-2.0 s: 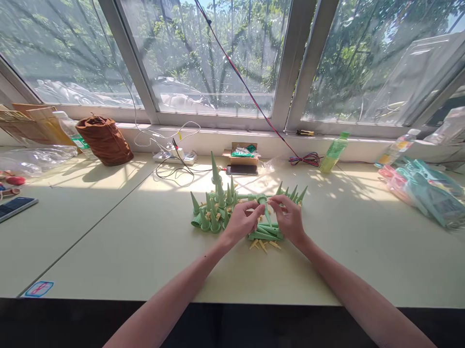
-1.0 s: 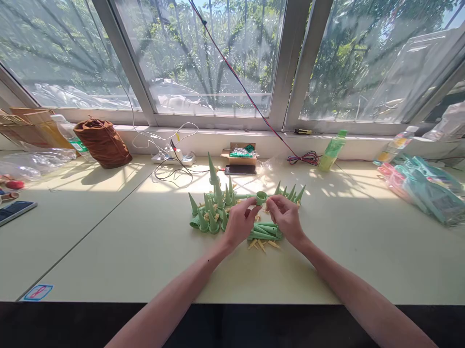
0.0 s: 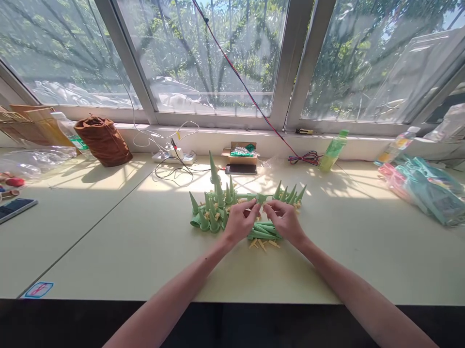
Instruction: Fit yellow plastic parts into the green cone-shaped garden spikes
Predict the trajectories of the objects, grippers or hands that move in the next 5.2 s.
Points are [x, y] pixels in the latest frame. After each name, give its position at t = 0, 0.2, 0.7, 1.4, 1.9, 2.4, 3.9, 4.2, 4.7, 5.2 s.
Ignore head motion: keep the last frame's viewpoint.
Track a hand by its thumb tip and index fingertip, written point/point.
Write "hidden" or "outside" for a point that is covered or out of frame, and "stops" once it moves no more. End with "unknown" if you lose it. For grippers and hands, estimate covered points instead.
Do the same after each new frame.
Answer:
green cone-shaped spike: [260, 201] [260, 202] [261, 202] [261, 201] [260, 201] [261, 200] [259, 206] [259, 207] [258, 210] [258, 212]
right hand: [264, 206]/[263, 213] [265, 206]/[265, 214] [265, 207]/[265, 214] [265, 206]/[266, 215] [264, 206]/[265, 215] [265, 204]/[266, 214] [267, 202]/[266, 216] [267, 203]/[267, 215] [266, 206]/[267, 204] [266, 207]/[264, 209]

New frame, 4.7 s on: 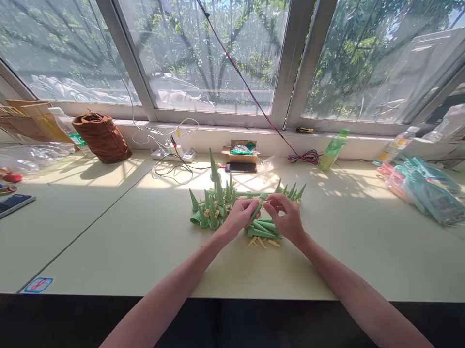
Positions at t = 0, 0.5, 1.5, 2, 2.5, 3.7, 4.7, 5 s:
green cone-shaped spike: [257, 208] [257, 210] [257, 211] [254, 192] [255, 196] [255, 203] stops
left hand: [263, 199]/[258, 216] [265, 200]/[258, 216] [264, 201]/[261, 216] [256, 193]/[256, 197] [259, 198]/[252, 195] [261, 200]/[255, 192] stops
right hand: [265, 204]/[266, 202] [265, 205]/[263, 207] [265, 205]/[262, 205] [269, 198]/[267, 199] [259, 209]/[254, 207] [260, 207]/[259, 206] [265, 203]/[259, 198] [265, 203]/[260, 196]

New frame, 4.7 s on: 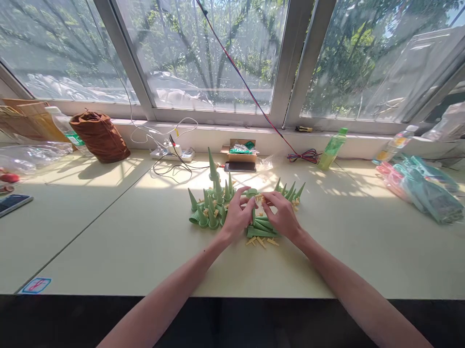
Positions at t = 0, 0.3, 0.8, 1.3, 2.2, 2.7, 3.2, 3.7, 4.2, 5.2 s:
right hand: [264, 202]/[258, 197] [264, 202]/[259, 195] [267, 198]/[262, 195] [268, 197]/[263, 195] [270, 197]/[265, 193] [271, 196]/[267, 194] [268, 198]/[264, 195] [267, 199]/[262, 200] stops

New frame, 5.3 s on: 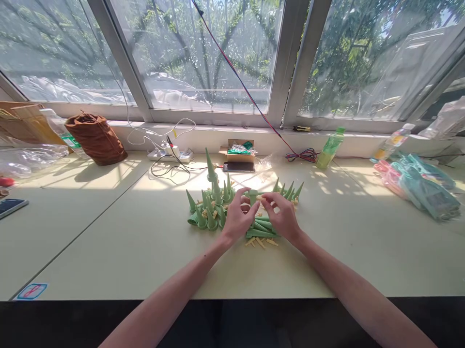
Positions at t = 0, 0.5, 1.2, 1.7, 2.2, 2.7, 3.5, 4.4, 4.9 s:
right hand: [263, 201]/[260, 199] [265, 198]/[263, 206] [264, 199]/[264, 198] [264, 200]/[263, 199] [264, 200]/[263, 200] [268, 197]/[270, 210] [262, 201]/[262, 199] [262, 201]/[262, 200] [266, 197]/[269, 212]

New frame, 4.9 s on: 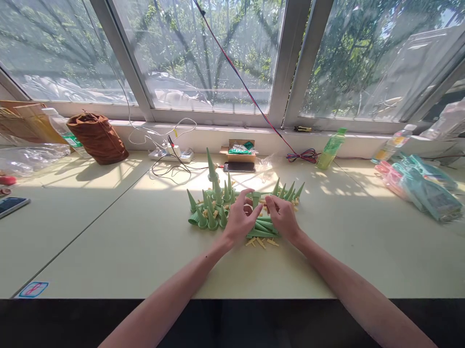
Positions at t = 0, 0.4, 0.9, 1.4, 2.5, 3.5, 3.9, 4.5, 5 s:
right hand: [267, 197]/[270, 212] [263, 201]/[262, 200] [266, 198]/[269, 212] [263, 201]/[262, 203] [265, 199]/[265, 208] [262, 201]/[262, 201] [264, 201]/[263, 205] [265, 200]/[265, 207] [266, 199]/[267, 209]

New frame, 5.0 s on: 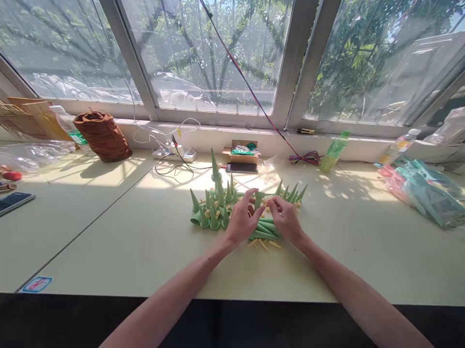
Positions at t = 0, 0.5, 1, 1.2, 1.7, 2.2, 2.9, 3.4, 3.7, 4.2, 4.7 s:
left hand: [265, 207]/[261, 191] [266, 207]/[261, 191] [261, 202]/[261, 189] [264, 206]/[264, 196] [255, 204]/[255, 208] [252, 204]/[252, 210] [250, 206]/[252, 212] [264, 209]/[258, 220] [264, 208]/[259, 218] [285, 234]/[275, 238] [285, 236]/[275, 241]
right hand: [269, 201]/[269, 210] [269, 200]/[271, 212] [274, 196]/[273, 209] [274, 196]/[272, 210] [275, 195]/[272, 209] [273, 197]/[271, 211] [271, 198]/[271, 213] [271, 198]/[270, 213] [270, 199]/[269, 213] [270, 180]/[267, 179] [243, 175]/[241, 165]

